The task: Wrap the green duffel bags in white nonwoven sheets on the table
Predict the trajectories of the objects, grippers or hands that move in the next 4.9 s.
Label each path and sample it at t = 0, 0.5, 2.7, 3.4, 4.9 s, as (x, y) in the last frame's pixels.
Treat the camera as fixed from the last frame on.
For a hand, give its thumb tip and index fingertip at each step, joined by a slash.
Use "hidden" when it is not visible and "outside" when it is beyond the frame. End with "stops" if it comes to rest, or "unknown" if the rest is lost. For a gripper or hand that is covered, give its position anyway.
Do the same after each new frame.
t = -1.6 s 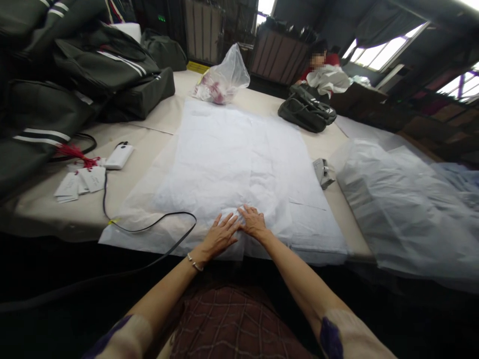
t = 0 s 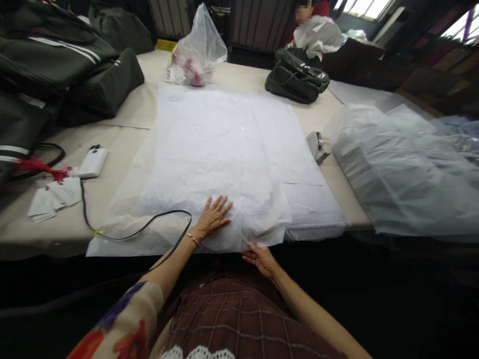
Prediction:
white nonwoven sheet: (201, 177) (199, 179) (209, 180) (208, 187) (200, 171)
left hand: (229, 219)/(232, 204) (235, 226)/(238, 208) (231, 229)/(233, 211) (236, 230)/(234, 210) (236, 204)/(235, 189)
right hand: (250, 243)/(249, 243) (250, 242)/(248, 242) (323, 165)/(328, 165) (233, 173)/(238, 173) (226, 153)/(226, 144)

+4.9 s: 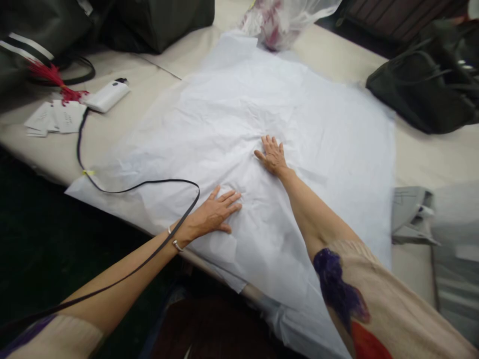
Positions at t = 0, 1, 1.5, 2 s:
white nonwoven sheet: (210, 160) (225, 158) (225, 160) (228, 164)
left hand: (230, 229)/(240, 208) (217, 245)/(242, 209) (224, 250)/(242, 209) (234, 244)/(242, 210)
right hand: (256, 152)/(264, 139) (429, 223)/(438, 234) (446, 229)/(451, 241) (407, 258)/(400, 260)

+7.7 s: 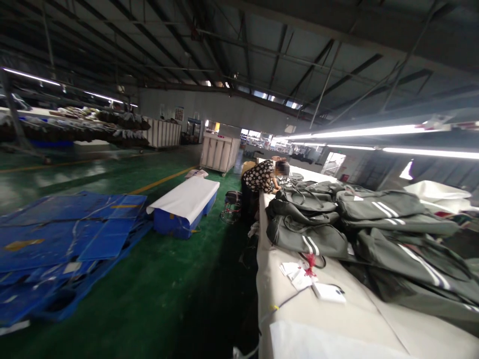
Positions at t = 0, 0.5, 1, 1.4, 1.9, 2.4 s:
white nonwoven sheet: (337, 341) (337, 341) outside outside outside outside

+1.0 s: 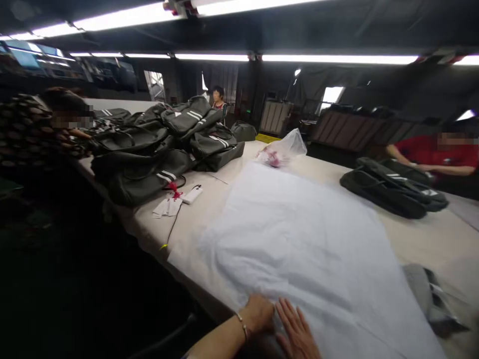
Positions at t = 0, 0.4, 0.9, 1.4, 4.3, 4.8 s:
white nonwoven sheet: (269, 244) (259, 241) (247, 228) (259, 227) (264, 221) (264, 221)
left hand: (276, 326)/(272, 320) (236, 298)/(234, 291) unknown
right hand: (280, 333)/(275, 307) (276, 341)/(273, 309) (272, 325)/(272, 301) (270, 324)/(272, 299) unknown

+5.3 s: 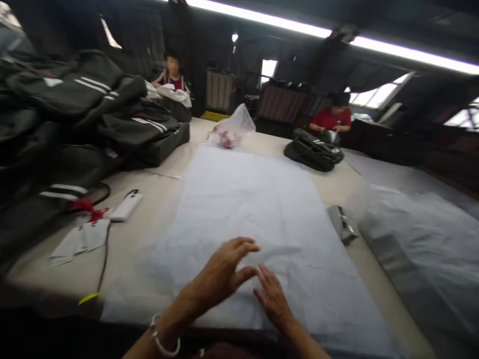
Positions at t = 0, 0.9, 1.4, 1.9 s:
white nonwoven sheet: (221, 229) (211, 225) (206, 212) (208, 215)
left hand: (244, 266)/(249, 250) (173, 217)/(165, 214) unknown
right hand: (261, 285)/(260, 267) (267, 298)/(271, 281) (263, 293)/(268, 274) (302, 281)/(314, 277)

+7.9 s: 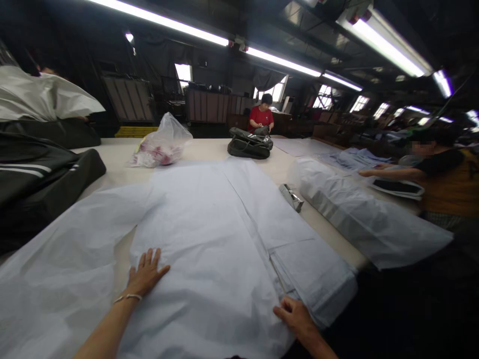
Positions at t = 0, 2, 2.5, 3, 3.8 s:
white nonwoven sheet: (269, 234) (271, 206) (272, 199) (272, 192) (272, 196)
left hand: (166, 264)/(158, 250) (261, 241)/(255, 228) unknown

